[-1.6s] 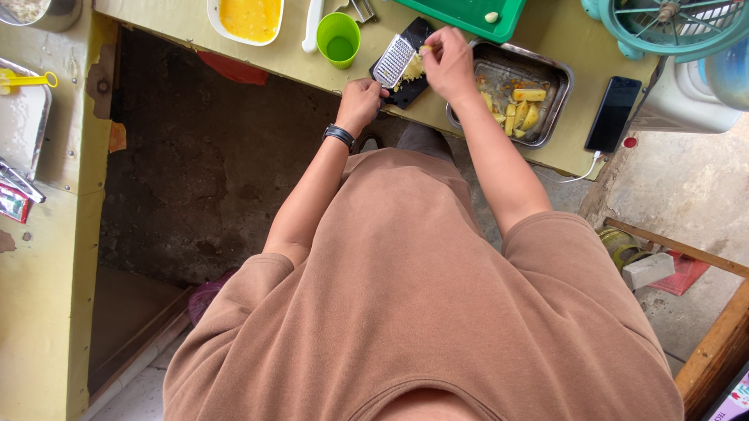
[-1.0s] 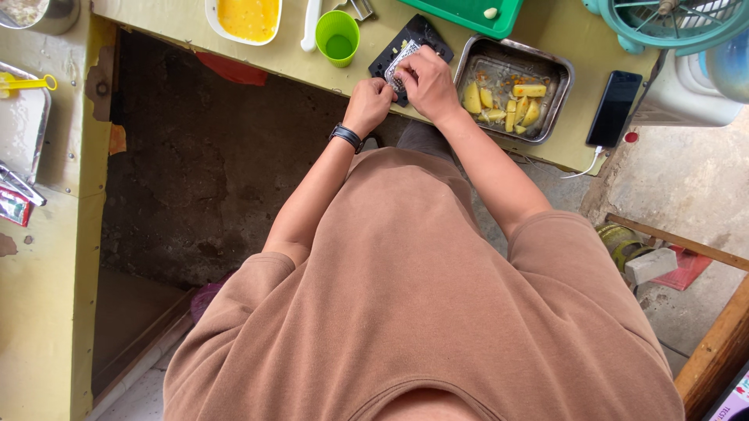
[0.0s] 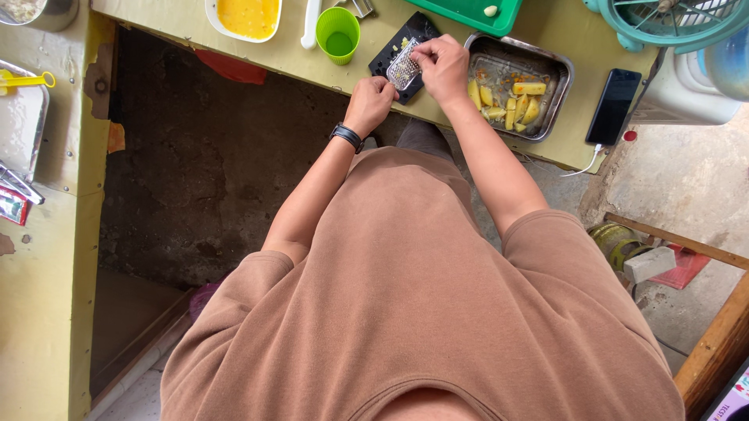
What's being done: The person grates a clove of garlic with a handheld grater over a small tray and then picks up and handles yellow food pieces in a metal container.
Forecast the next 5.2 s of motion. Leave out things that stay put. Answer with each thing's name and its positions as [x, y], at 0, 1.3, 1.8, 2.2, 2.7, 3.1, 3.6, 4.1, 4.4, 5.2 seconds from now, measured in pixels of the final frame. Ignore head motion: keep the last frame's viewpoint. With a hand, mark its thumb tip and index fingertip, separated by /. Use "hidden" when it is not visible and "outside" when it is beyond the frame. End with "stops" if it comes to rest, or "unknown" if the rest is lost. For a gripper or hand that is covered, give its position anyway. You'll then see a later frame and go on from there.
right hand: [414, 52]/[415, 48] [409, 52]/[415, 49] [409, 56]/[413, 54] [416, 46]/[423, 41] [420, 46]/[426, 46] [415, 53]/[417, 40] [397, 86]/[396, 53] [399, 81]/[401, 47] [388, 100]/[383, 64] [398, 83]/[402, 46]

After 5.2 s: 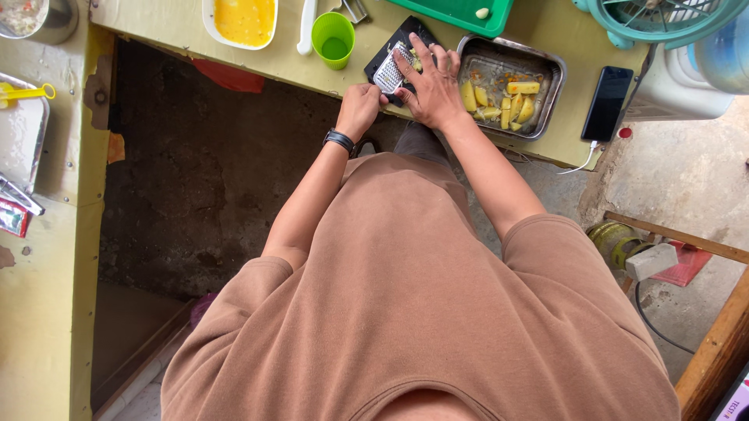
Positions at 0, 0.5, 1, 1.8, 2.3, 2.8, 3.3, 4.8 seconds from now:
small metal hand grater: [389, 71] [385, 66] [369, 54] [368, 60] [379, 71] [379, 74] [376, 78] [396, 77]
pile of pale yellow grated shreds: [415, 61] [411, 60] [402, 62] [400, 52] [413, 52] [430, 50] stops
left hand: [376, 88]/[383, 103] [372, 86]/[378, 98] [358, 78]/[366, 88] [356, 85]/[365, 94] [363, 90]/[369, 104] [364, 89]/[367, 111] [359, 92]/[362, 114] [380, 91]/[382, 113]
right hand: [393, 90]/[395, 53] [396, 88]/[403, 57] [381, 120]/[374, 83] [390, 88]/[387, 60] [425, 50]/[424, 43] [444, 54]/[446, 47] [395, 29]/[398, 26] [469, 65]/[475, 56]

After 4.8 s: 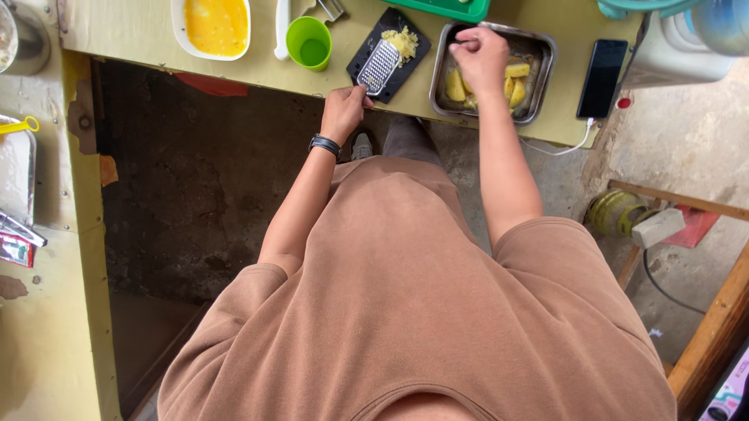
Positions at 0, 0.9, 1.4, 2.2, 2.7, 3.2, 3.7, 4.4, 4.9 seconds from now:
yellow potato wedge: [455, 85] [461, 83] [467, 68] [457, 69] [468, 62] [476, 46] [386, 67] hidden hidden
right hand: [453, 45]/[458, 35] [450, 97]/[463, 79] [466, 73]/[477, 66] [451, 81]/[469, 69] [467, 71]/[476, 58] [478, 48]/[485, 40] [391, 70]/[392, 60] [389, 62]/[388, 57] [390, 61]/[387, 60]

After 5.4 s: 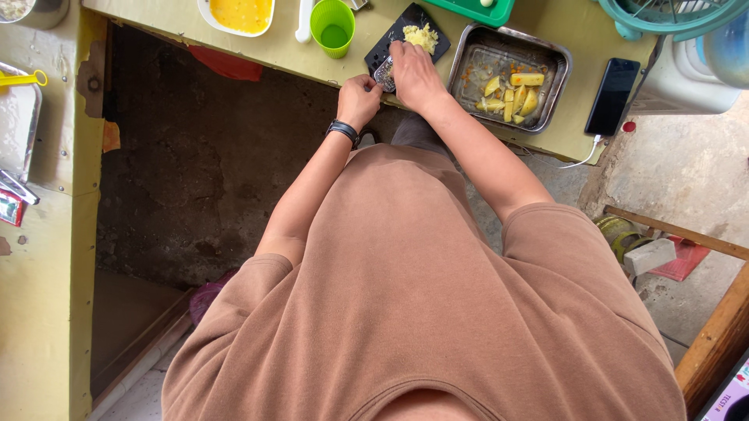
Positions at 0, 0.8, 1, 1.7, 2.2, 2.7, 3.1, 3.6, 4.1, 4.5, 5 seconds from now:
yellow potato wedge: hidden [401, 57] [391, 72] [396, 64] [405, 60] [402, 64] [404, 62] [407, 60] [393, 66] hidden hidden

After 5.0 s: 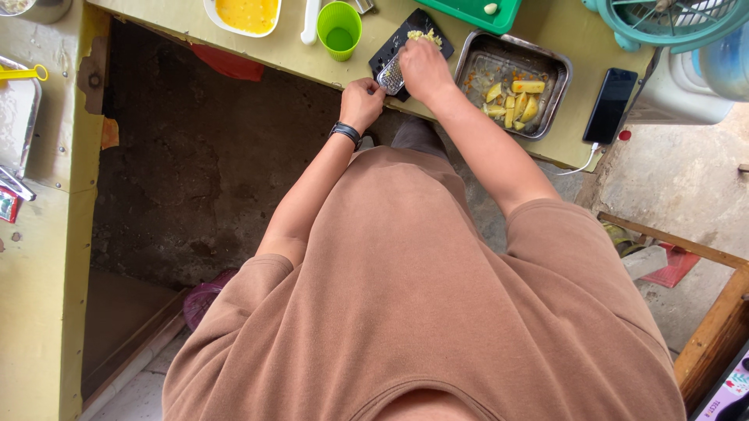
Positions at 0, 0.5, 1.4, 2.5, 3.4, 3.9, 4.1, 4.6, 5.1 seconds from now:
yellow potato wedge: hidden hidden [406, 65] [397, 67] [400, 71] [393, 71] [399, 63] [393, 72] [386, 80]
right hand: [410, 65]/[406, 60] [406, 74]/[399, 70] [408, 72]/[409, 61] [405, 70]/[408, 60] [402, 76]/[403, 62] [390, 78]/[395, 67] [398, 67]/[403, 61] [398, 67]/[399, 57] [395, 79]/[392, 69]

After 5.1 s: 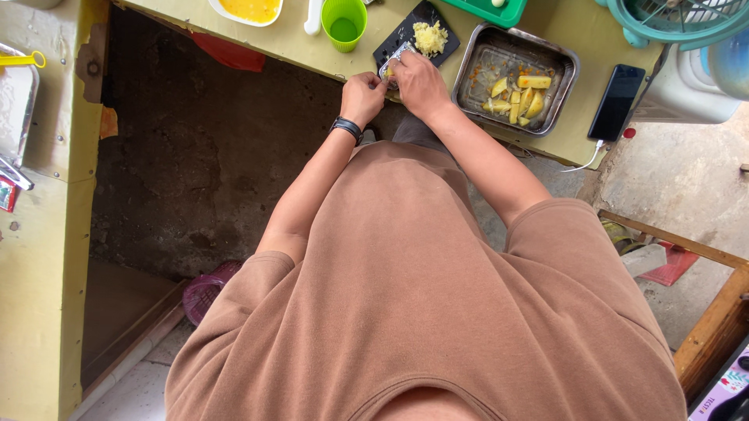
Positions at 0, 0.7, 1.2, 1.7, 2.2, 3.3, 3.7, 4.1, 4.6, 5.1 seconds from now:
small metal hand grater: [392, 62] [389, 70] [391, 65] [392, 68] [392, 68] [391, 74] [395, 77] [395, 76] [386, 72] [386, 72]
yellow potato wedge: [389, 72] [391, 69] [388, 78] [394, 67] [410, 49] [454, 8] stops
rectangular yellow potato stick: [535, 82] [535, 82] [535, 82] [535, 82] [535, 82] [529, 93] [527, 98] [529, 97] [489, 12] [462, 15]
left hand: [386, 81]/[379, 88] [385, 82]/[379, 89] [383, 83]/[379, 87] [384, 82]/[379, 90] [381, 81]/[378, 89] [372, 90]/[356, 93] [376, 95]/[358, 93] [376, 95]/[358, 90] [374, 82]/[359, 74] [372, 81]/[360, 75]
right hand: [398, 72]/[394, 61] [401, 67]/[394, 60] [402, 74]/[391, 69] [403, 68]/[395, 64] [409, 52]/[408, 52] outside [515, 107]/[525, 90] [513, 102]/[525, 93] [474, 11]/[484, 9] [463, 6]/[463, 2]

